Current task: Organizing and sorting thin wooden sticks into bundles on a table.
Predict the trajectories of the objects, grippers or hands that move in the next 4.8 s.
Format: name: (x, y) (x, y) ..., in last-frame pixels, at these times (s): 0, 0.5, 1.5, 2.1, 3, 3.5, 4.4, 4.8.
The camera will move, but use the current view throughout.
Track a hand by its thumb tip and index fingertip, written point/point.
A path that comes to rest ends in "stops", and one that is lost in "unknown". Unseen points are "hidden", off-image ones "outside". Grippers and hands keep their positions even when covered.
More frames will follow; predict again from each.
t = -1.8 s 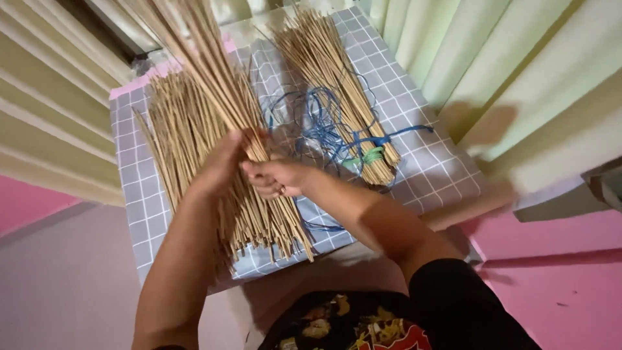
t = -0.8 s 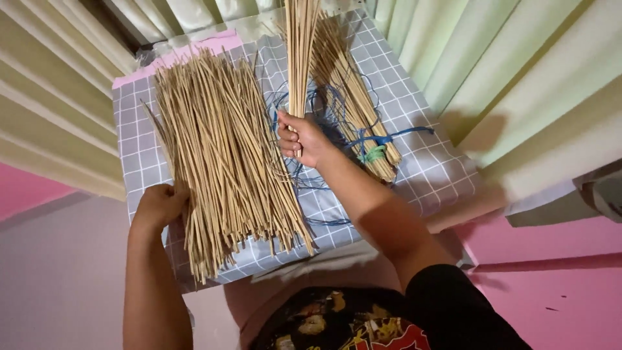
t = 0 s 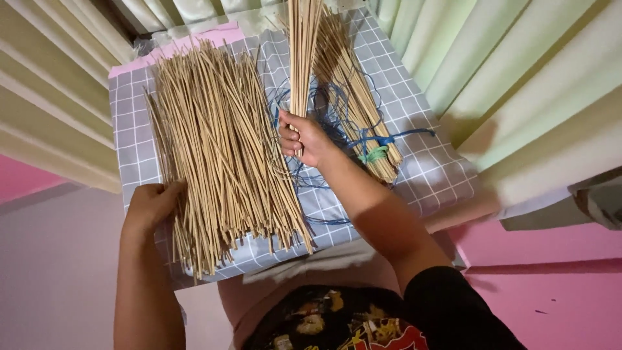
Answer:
bundle of thin wooden sticks: (302, 58) (302, 60) (275, 69) (256, 79) (290, 76) (281, 76) stops
small handful of thin wooden sticks: (169, 170) (162, 176) (216, 68) (244, 87) (236, 99) (237, 95) (244, 96) (250, 96)
left hand: (184, 187)/(177, 201) (170, 191)/(181, 200) (225, 95)/(237, 99) (260, 115)/(263, 130) (251, 119)/(261, 117) (257, 121)/(263, 112) (260, 125)/(269, 122) (263, 124)/(274, 123)
right hand: (282, 108)/(284, 123) (284, 110)/(285, 124) (268, 124)/(282, 155) (259, 141)/(272, 148) (274, 126)/(274, 128) (271, 128)/(274, 121) (265, 133)/(269, 119) (273, 130)/(276, 130)

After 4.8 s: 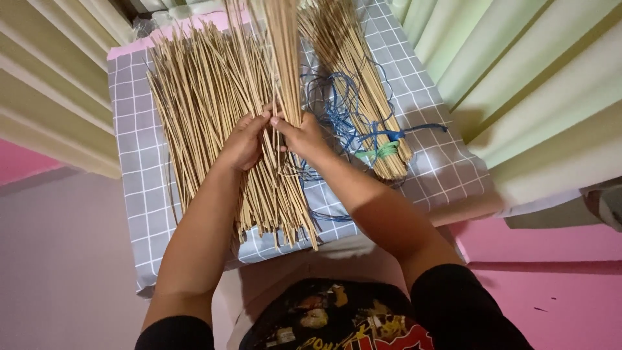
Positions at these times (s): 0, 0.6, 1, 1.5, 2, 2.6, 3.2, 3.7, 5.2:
bundle of thin wooden sticks: (286, 58) (299, 58) (294, 58) (303, 57) (272, 63) (300, 64) (297, 57) (295, 57) (266, 62)
small handful of thin wooden sticks: (253, 83) (246, 82) (246, 82) (249, 81) (251, 82) (252, 81) (215, 81) (185, 143) hidden
left hand: (266, 114)/(278, 112) (261, 111)/(272, 111) (258, 117)/(268, 116) (261, 115)/(274, 111) (259, 120)/(266, 110) (264, 110)/(280, 102) (227, 94)/(246, 93) (204, 163)/(197, 173) (340, 144)/(324, 158)
right hand: (276, 120)/(280, 120) (275, 115)/(276, 113) (276, 119)/(275, 115) (282, 111)/(273, 112) (271, 130)/(273, 128) (281, 112)/(284, 117) (279, 109)/(286, 126) (278, 102)/(287, 130) (317, 185)/(308, 167)

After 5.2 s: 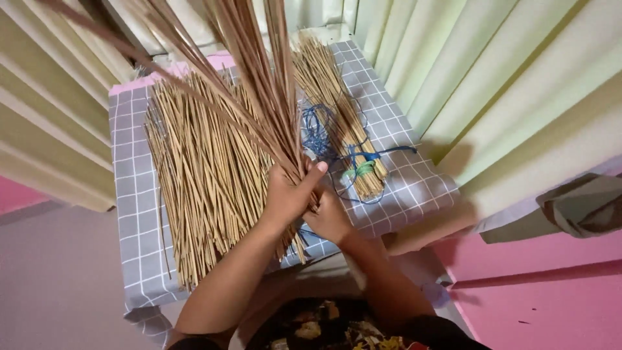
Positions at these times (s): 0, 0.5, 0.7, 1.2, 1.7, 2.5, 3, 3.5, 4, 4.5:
bundle of thin wooden sticks: (260, 97) (293, 97) (254, 101) (160, 148) (167, 190) (155, 195) (162, 258) (178, 234) (175, 276) (182, 278)
left hand: (325, 165)/(311, 178) (336, 173)/(323, 190) (325, 171)/(316, 185) (304, 182)/(295, 202) (306, 190)/(300, 212) (285, 198)/(282, 215) (294, 208)/(295, 229) (291, 252)/(276, 235) (275, 255)/(259, 239) (245, 258)/(235, 248)
right hand: (305, 206)/(297, 189) (302, 213)/(302, 211) (305, 215)/(301, 209) (301, 216)/(305, 211) (300, 221)/(306, 209) (302, 229)/(300, 218) (303, 225)/(309, 225) (306, 218)/(304, 224) (292, 236)/(293, 240) (301, 234)/(295, 202)

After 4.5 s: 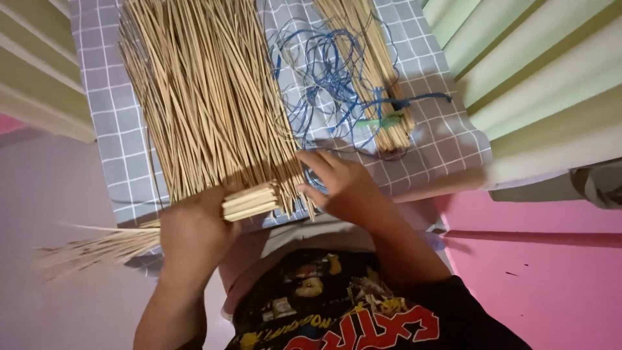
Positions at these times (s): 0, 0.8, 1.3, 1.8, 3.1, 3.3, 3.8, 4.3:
bundle of thin wooden sticks: (170, 231) (164, 241) (155, 242) (119, 222) (118, 150) (114, 139) (113, 138) (129, 171)
white string: (287, 112) (287, 123) (272, 95) (241, 34) (204, 189) (213, 124) (250, 192) (264, 131)
left hand: (240, 210)/(228, 199) (225, 201)/(211, 214) (212, 204)/(202, 200) (176, 181)/(162, 179) (165, 93)/(184, 104) (147, 69)/(176, 107) (181, 61)/(185, 107) (252, 141)/(245, 145)
right hand: (302, 187)/(297, 151) (299, 143)/(293, 131) unknown

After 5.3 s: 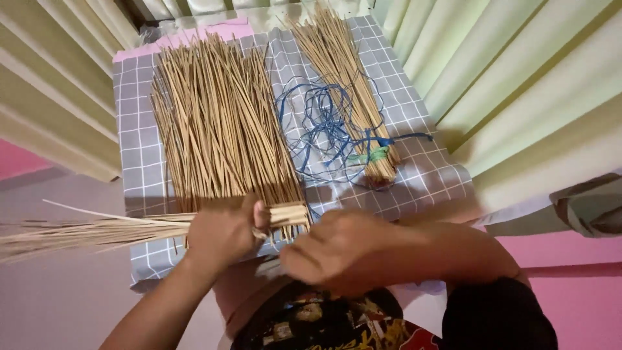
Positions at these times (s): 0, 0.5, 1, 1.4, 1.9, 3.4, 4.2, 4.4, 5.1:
bundle of thin wooden sticks: (165, 227) (184, 209) (161, 235) (196, 236) (169, 234) (179, 232) (161, 234) (175, 219) (179, 232)
white string: (270, 236) (270, 201) (269, 203) (288, 212) (271, 207) (294, 222) (266, 213) (285, 233) (289, 229)
left hand: (261, 206)/(254, 204) (263, 198)/(257, 202) (261, 184)/(251, 194) (280, 213)/(274, 222) (259, 190)/(255, 206) (288, 223)/(274, 224) (256, 185)/(248, 202) (284, 223)/(266, 223) (280, 232)/(268, 234)
right hand: (301, 255)/(304, 252) (288, 181)/(288, 189) (289, 212)/(277, 207) (295, 187)/(289, 186) (289, 221)/(277, 217) (303, 207)/(294, 207) (285, 237)/(287, 237) (295, 217)/(293, 218) (300, 206)/(292, 199)

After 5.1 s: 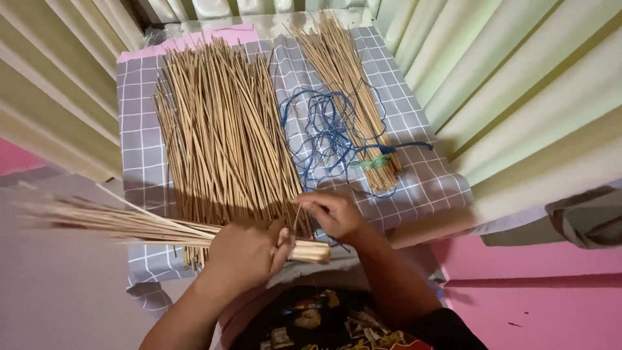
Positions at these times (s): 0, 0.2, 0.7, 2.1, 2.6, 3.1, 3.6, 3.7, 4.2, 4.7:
bundle of thin wooden sticks: (185, 233) (199, 238) (178, 254) (179, 257) (162, 255) (190, 249) (182, 240) (169, 239) (185, 196) (222, 137)
white string: (294, 231) (294, 248) (287, 231) (295, 250) (270, 229) (292, 250) (283, 224) (288, 224) (302, 217) (316, 203)
left hand: (285, 234)/(273, 236) (285, 237)/(282, 235) (276, 219)/(269, 228) (287, 244)/(272, 254) (259, 212)/(246, 225) (283, 243)/(273, 243) (271, 207)/(262, 218) (276, 207)/(259, 222) (294, 211)/(287, 205) (334, 203)/(310, 202)
right hand: (305, 209)/(297, 201) (298, 226)/(290, 228) (302, 245)/(301, 244) (305, 231)/(301, 230) (286, 264)/(277, 259) (292, 230)/(290, 225) (290, 255)/(281, 244) (296, 254)/(287, 243) (306, 218)/(302, 225) (314, 218)/(306, 221)

